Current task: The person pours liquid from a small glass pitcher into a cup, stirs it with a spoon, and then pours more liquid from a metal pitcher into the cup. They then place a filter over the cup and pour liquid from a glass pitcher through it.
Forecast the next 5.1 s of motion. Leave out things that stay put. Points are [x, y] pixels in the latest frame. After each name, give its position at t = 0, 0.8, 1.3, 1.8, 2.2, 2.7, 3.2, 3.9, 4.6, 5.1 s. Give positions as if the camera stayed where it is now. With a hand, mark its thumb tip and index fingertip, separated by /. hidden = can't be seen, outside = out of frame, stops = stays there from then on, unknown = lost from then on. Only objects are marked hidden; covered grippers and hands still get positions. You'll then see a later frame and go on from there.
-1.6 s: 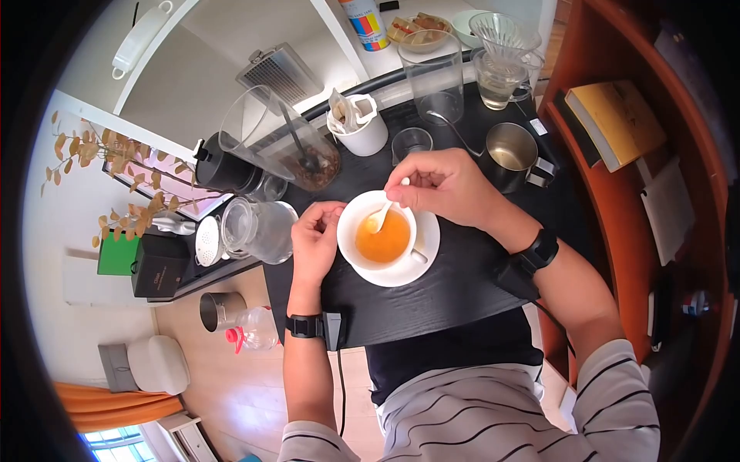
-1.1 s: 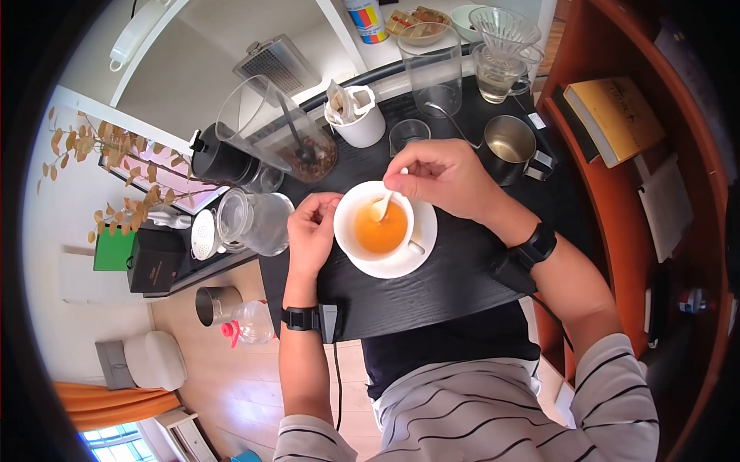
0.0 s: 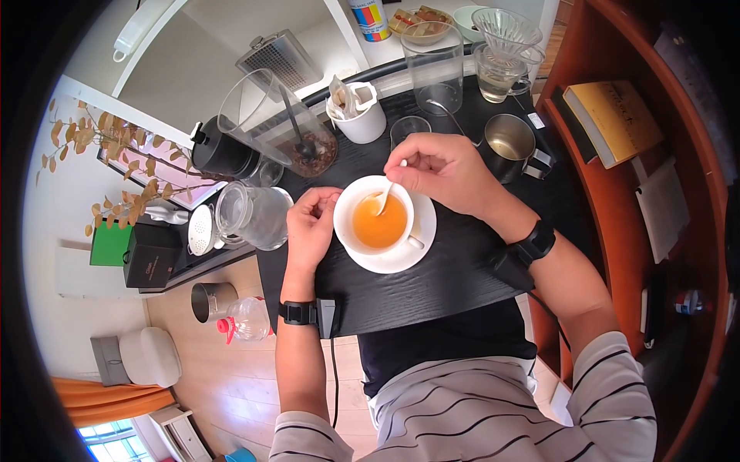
right hand: [389, 179]/[388, 173] [389, 183]/[389, 179] [394, 177]/[394, 175] [392, 178]/[390, 174] [395, 172]/[393, 168] [384, 192]/[377, 183] [389, 183]/[383, 181] [388, 190]/[385, 186] [391, 177]/[387, 176] [390, 179]/[386, 177]

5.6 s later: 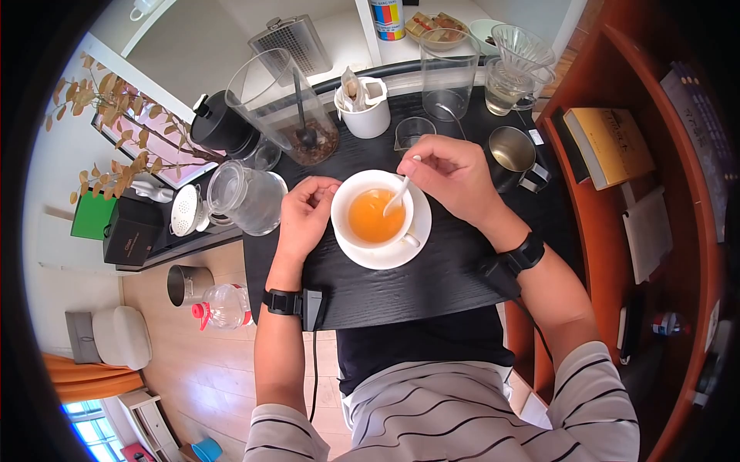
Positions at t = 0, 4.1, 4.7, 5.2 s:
small white spoon: [402, 189] [383, 184] [392, 187] [387, 182]

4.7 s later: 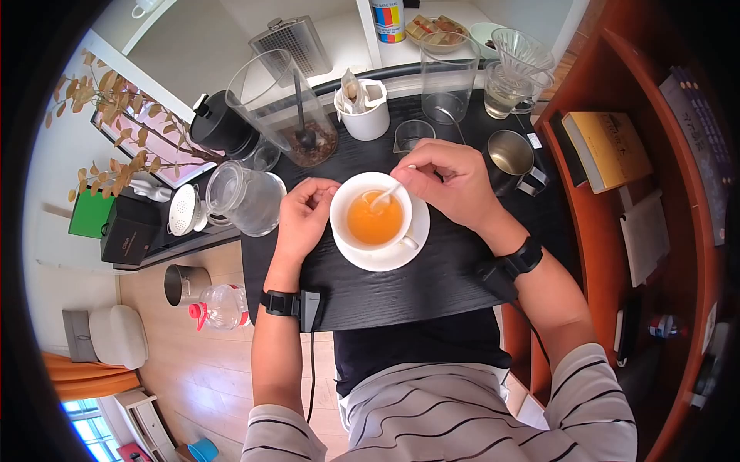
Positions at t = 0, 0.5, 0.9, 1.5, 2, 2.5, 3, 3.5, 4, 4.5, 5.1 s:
small white spoon: [391, 189] [386, 185] [377, 191] [384, 185] [385, 184] [382, 185] [384, 185] [387, 184] [385, 184] [389, 180] [473, 207]
right hand: [397, 180]/[393, 174] [396, 178]/[393, 174] [393, 186]/[389, 182] [395, 179]/[392, 175] [396, 177]/[393, 173] [393, 181]/[390, 177] [395, 180]/[393, 175] [396, 177]/[394, 171] [399, 173]/[393, 168] [417, 143]/[403, 150] [517, 206]/[506, 206]

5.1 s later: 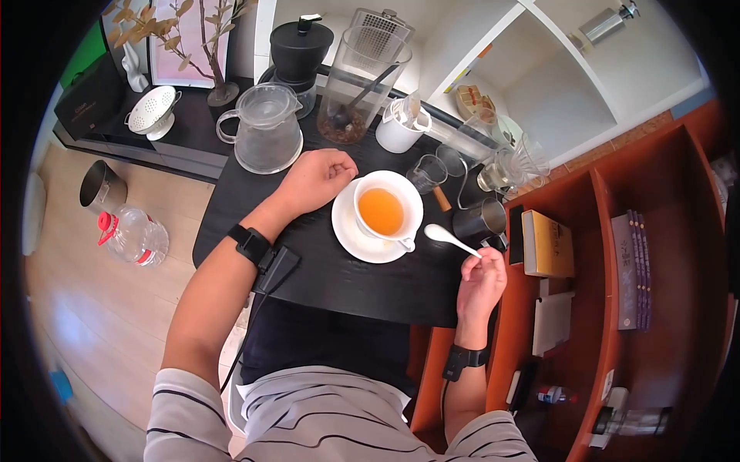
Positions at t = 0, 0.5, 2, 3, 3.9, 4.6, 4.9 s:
small white spoon: [454, 241] [434, 244] stops
right hand: [488, 253]/[481, 250] [448, 255]/[448, 246] [457, 250]/[456, 254] stops

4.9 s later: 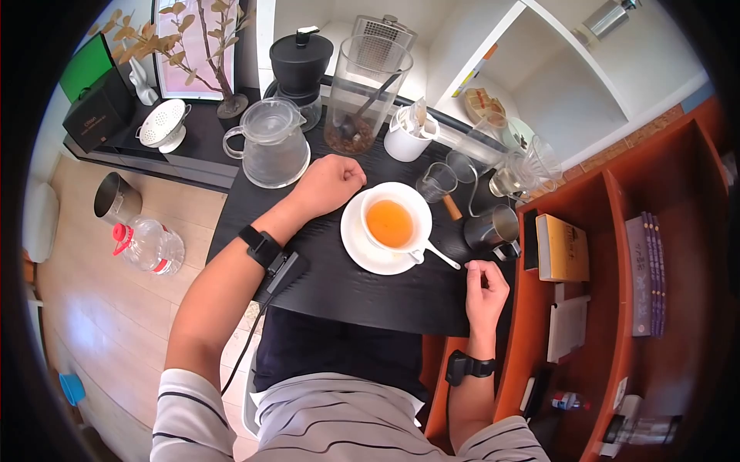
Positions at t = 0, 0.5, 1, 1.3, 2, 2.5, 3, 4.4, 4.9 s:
right hand: [471, 262]/[471, 266] [469, 262]/[468, 266] [470, 262]/[468, 267] [476, 259]/[474, 264] [530, 260]/[522, 266] [515, 251]/[518, 246] [509, 251]/[515, 246] [504, 255]/[502, 255] [507, 256]/[503, 255]

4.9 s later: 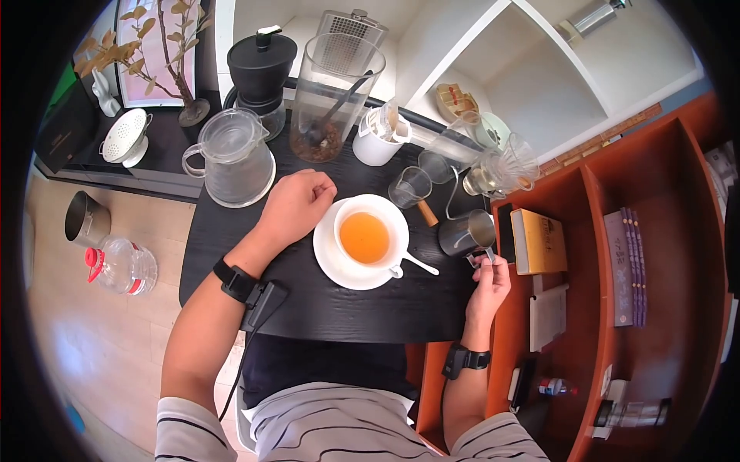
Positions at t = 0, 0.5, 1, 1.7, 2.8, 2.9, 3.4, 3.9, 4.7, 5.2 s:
metal gooseneck pitcher: [467, 233] [465, 244] [468, 253] [477, 272] [489, 284] [491, 286] [492, 282] [499, 278] [491, 280] [467, 279]
right hand: [486, 257]/[481, 257] [482, 270]/[471, 271] [491, 276]/[480, 296] [513, 297]/[505, 316] [538, 299]/[536, 319] [540, 299]/[536, 318] [545, 295]/[542, 314] [557, 295]/[549, 312] [544, 295]/[543, 313] [520, 288]/[526, 308]

